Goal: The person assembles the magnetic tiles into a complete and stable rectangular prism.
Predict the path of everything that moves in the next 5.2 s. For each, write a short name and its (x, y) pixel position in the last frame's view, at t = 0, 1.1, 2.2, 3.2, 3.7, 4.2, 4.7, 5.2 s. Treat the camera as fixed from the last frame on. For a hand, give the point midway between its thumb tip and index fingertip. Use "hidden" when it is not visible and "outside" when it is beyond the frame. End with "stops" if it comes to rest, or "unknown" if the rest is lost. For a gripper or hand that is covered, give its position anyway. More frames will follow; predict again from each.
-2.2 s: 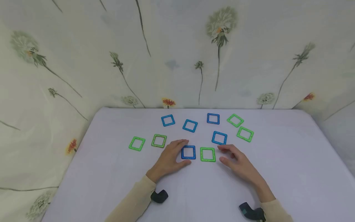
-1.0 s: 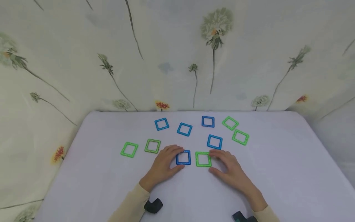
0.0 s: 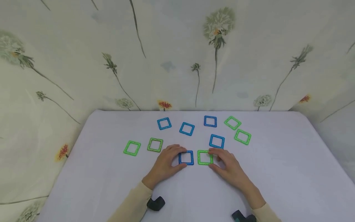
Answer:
left hand: (193, 156) (193, 157) (194, 157) (193, 156) (193, 154) (192, 145) (194, 134) (195, 133)

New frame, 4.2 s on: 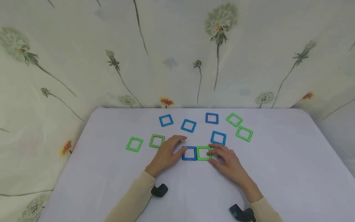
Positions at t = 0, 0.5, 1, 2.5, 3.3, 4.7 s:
blue square magnetic tile: (189, 126) (189, 126) (189, 127) (182, 123) (181, 125) (179, 133)
left hand: (193, 142) (195, 131) (197, 130) (192, 127) (189, 131) (189, 140)

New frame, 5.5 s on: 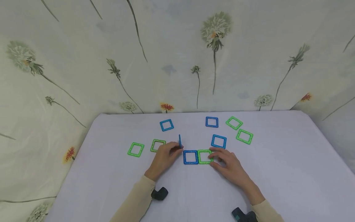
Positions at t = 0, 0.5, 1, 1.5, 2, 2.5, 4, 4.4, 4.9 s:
blue square magnetic tile: (180, 141) (180, 145) (180, 148) (180, 150) (181, 151) stops
left hand: (189, 148) (189, 151) (189, 154) (189, 156) (189, 158) (190, 159) stops

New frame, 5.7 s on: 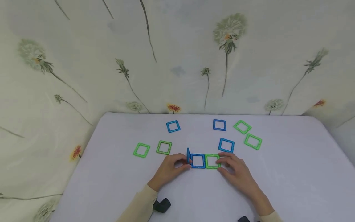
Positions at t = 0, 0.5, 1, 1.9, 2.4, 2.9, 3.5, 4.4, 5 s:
blue square magnetic tile: (226, 146) (226, 146) (226, 146) (226, 145) (226, 144) (226, 140) (219, 143) (214, 144) (215, 144)
right hand: (222, 164) (222, 164) (231, 156) (229, 148) (230, 148) (235, 140) (230, 141) (226, 143) (226, 144)

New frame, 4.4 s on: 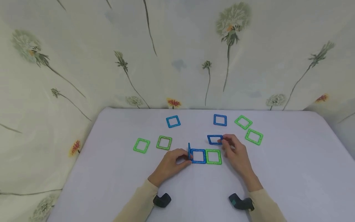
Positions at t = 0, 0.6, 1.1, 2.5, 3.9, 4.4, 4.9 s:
blue square magnetic tile: (215, 139) (216, 140) (213, 142) (206, 144) (201, 145) stops
right hand: (227, 138) (227, 140) (225, 140) (217, 143) (212, 144) stops

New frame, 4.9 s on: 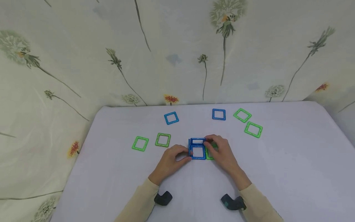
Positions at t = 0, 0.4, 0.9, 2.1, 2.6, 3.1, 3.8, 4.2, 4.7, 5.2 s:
blue square magnetic tile: (198, 152) (198, 152) (198, 152) (198, 152) (197, 152) (196, 150) (195, 144) (194, 141) (195, 138) (195, 136)
green square magnetic tile: (212, 152) (212, 152) (212, 152) (212, 152) (213, 151) (212, 149) (210, 144) (209, 140) (209, 137) (210, 135)
blue square magnetic tile: (189, 147) (190, 147) (190, 148) (189, 148) (190, 147) (188, 145) (187, 139) (187, 136) (188, 133) (188, 131)
blue square magnetic tile: (198, 141) (197, 142) (197, 142) (197, 142) (197, 141) (196, 139) (194, 134) (193, 131) (194, 128) (195, 126)
left hand: (197, 154) (197, 154) (197, 154) (198, 154) (197, 154) (196, 152) (195, 146) (195, 143) (196, 139) (196, 137)
right hand: (209, 141) (209, 141) (209, 140) (211, 138) (220, 128) (223, 122) (225, 119) (224, 119) (223, 122) (226, 118)

